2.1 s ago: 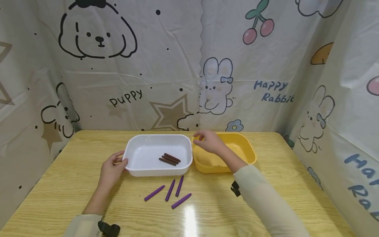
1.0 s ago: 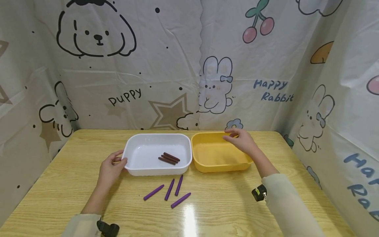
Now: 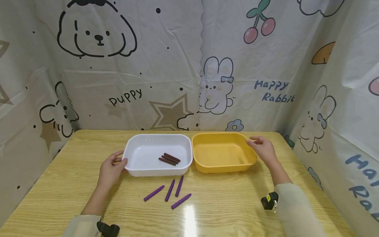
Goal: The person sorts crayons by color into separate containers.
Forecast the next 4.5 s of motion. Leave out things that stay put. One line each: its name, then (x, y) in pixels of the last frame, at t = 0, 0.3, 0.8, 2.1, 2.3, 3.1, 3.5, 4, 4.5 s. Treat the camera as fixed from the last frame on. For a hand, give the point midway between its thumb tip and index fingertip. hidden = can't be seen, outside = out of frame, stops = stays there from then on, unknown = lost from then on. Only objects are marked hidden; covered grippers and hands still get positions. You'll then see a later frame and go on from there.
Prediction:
left hand: (127, 154) (127, 154) (128, 154) (132, 169) (135, 173) (157, 188) stops

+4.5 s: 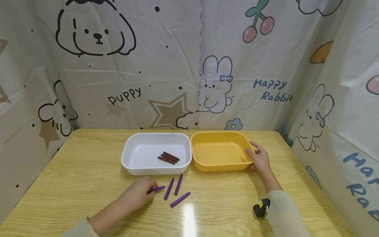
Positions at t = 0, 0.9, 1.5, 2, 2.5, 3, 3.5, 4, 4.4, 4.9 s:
purple crayon: (156, 189) (171, 171) (186, 158) (194, 153) (200, 150) (207, 150) (213, 154) (214, 157) (215, 158) hidden
left hand: (156, 189) (171, 171) (185, 159) (193, 154) (199, 151) (206, 151) (211, 154) (212, 157) stops

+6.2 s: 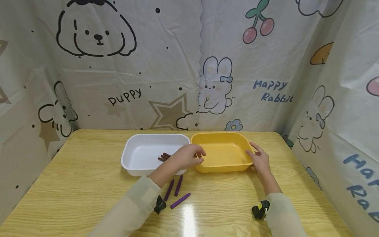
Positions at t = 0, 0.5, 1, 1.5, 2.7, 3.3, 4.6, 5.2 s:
purple crayon: (169, 190) (169, 190) (169, 190) (169, 190) (170, 187) (170, 185) (189, 159) (202, 150)
left hand: (203, 157) (195, 161) (185, 168) (174, 180) (172, 186) (170, 186) (188, 162) (202, 152)

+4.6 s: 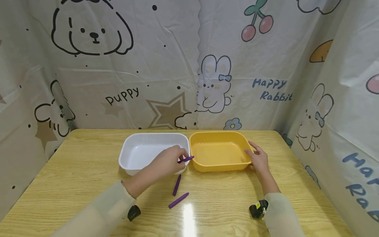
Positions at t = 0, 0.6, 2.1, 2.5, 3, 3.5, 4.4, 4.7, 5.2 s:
purple crayon: (186, 159) (200, 150) (209, 154) (209, 155) (204, 156) stops
left hand: (186, 161) (200, 151) (205, 155) (206, 155) (209, 153) (204, 152) (191, 166) (185, 180) (179, 197)

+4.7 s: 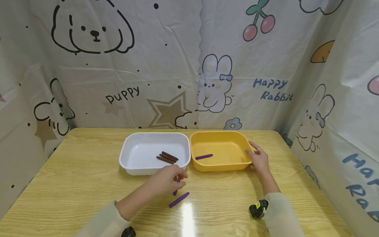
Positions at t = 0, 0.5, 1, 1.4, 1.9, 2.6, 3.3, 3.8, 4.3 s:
purple crayon: (179, 199) (179, 199) (183, 197) (185, 196) (188, 183) (203, 151) (209, 145) (208, 147) (209, 151)
left hand: (186, 180) (180, 196) (182, 198) (180, 198) (185, 184) (200, 153) (206, 146) (203, 149) (204, 153)

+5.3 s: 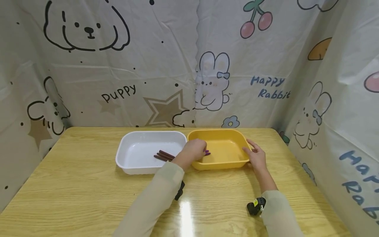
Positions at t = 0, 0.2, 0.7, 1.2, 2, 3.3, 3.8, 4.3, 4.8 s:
purple crayon: (175, 183) (175, 183) (175, 183) (175, 183) (175, 183) (181, 179) (194, 167) (208, 151) (214, 150)
left hand: (204, 152) (205, 152) (198, 151) (187, 162) (170, 179) (178, 182) (190, 170) (203, 155) (210, 152)

